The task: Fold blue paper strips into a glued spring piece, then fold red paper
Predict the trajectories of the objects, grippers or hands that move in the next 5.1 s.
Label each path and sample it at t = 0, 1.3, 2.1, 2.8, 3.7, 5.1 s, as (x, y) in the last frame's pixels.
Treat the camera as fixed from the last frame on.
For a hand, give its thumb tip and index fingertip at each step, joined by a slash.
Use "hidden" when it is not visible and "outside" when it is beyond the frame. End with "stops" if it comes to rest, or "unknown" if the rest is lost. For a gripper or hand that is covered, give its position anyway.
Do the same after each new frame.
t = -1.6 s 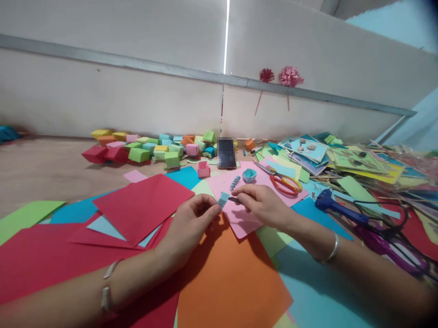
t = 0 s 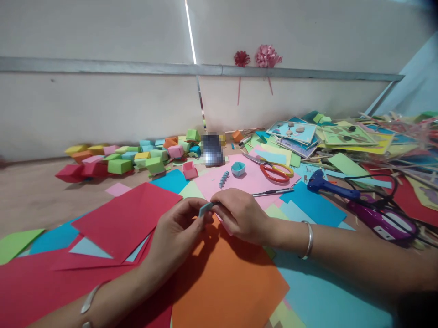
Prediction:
left hand: (216, 211)/(211, 211) (211, 213)/(216, 206) (208, 206)/(208, 202) (209, 204)/(209, 203) (210, 209)/(210, 206) (214, 209)/(209, 208)

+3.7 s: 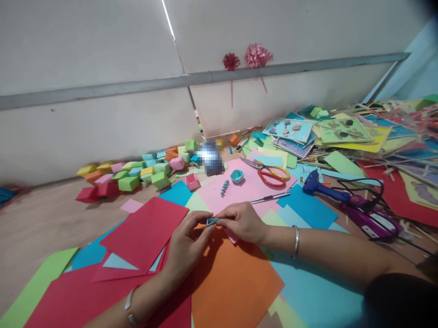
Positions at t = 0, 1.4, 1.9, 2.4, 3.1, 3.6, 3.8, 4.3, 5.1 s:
light blue folded paper strip: (212, 221) (212, 221) (209, 223) (208, 221) (206, 217) (201, 219) (207, 225) (211, 226) (213, 228)
scissors with red and yellow handles: (268, 172) (268, 172) (268, 172) (257, 166) (282, 189) (254, 225) (247, 231) (244, 237) (244, 239)
right hand: (214, 221)/(208, 222) (218, 221)/(214, 225) (215, 226)/(211, 221) (265, 178)/(264, 177) (286, 200)/(276, 174) (264, 241)/(244, 206) (260, 252)/(238, 215) (259, 257)/(238, 218) (262, 256)/(241, 220)

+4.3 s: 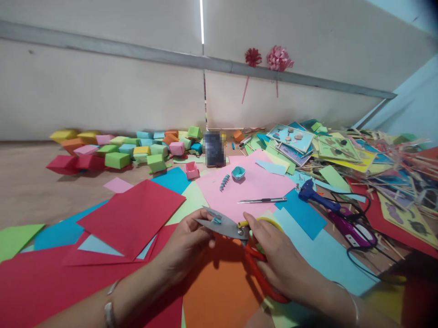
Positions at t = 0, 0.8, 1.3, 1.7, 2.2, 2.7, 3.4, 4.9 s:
scissors with red and yellow handles: (245, 233) (246, 235) (245, 237) (245, 238) (262, 219) (284, 163) (292, 171) (292, 171)
left hand: (220, 236)/(215, 224) (223, 233)/(218, 224) (224, 229)/(218, 226) (224, 227)/(218, 227) (222, 225)/(218, 227) (222, 221)/(217, 225) (223, 224)/(217, 212) (225, 227)/(218, 233)
right hand: (256, 254)/(241, 214) (257, 253)/(241, 216) (255, 253)/(239, 220) (255, 255)/(240, 223) (258, 224)/(253, 203) (287, 172)/(290, 163) (225, 221)/(222, 227) (226, 216)/(220, 216)

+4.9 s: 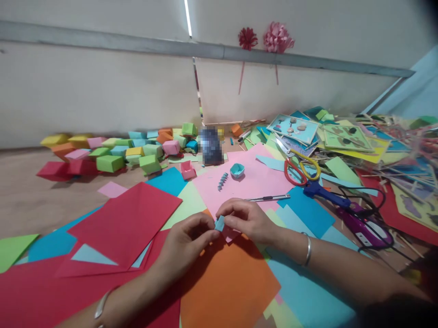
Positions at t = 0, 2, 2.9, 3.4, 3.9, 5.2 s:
light blue folded paper strip: (220, 223) hidden (225, 234) (227, 239) (227, 241) (228, 245)
dark blue hot glue gun: (324, 194) (328, 192) (313, 269) (276, 268) (278, 265) (279, 276)
right hand: (223, 220)/(217, 220) (324, 197)/(320, 194) (296, 268)/(289, 255) (262, 290)/(276, 289) (263, 291)/(281, 290) (270, 282)/(288, 284)

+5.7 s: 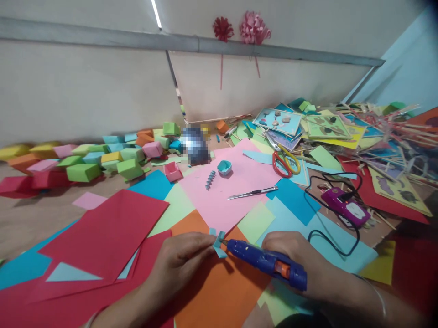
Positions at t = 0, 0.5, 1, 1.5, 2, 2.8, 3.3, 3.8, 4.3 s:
light blue folded paper strip: (219, 243) (220, 245) (219, 240) (219, 245) (223, 249) (220, 238) (214, 241) (218, 233) (217, 238)
dark blue hot glue gun: (266, 262) (276, 233) (239, 215) (233, 215) (231, 224) (255, 213) (247, 210) (240, 214) (242, 212)
left hand: (218, 247)/(227, 251) (220, 248)/(227, 255) (218, 247)/(223, 257) (220, 256)/(226, 264) (222, 256)/(225, 270) (219, 242)/(212, 214) (219, 241)/(212, 238) (218, 237)/(213, 225) (219, 239)/(218, 232)
right hand: (262, 270)/(278, 271) (260, 247)/(274, 252) (218, 257)/(225, 235) (223, 245)/(227, 236) (225, 250)/(229, 245) (223, 241)/(230, 235) (226, 233)/(227, 227) (225, 238)/(226, 229) (223, 236)/(226, 225)

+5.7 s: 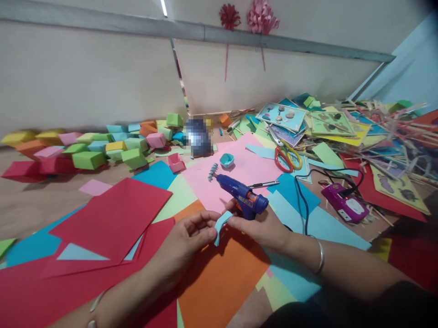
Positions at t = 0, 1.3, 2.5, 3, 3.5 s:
light blue folded paper strip: (221, 225) (219, 229) (204, 218) (208, 215) (204, 211)
dark blue hot glue gun: (242, 196) (238, 199) (251, 226) (244, 226) (247, 207)
left hand: (220, 229)/(222, 222) (222, 233)/(217, 226) (212, 223)/(200, 223) (207, 219)/(201, 222) (199, 215)/(197, 216)
right hand: (225, 221)/(226, 209) (220, 228)/(225, 212) (242, 239)/(260, 237) (248, 230)/(260, 232) (237, 231)/(253, 225)

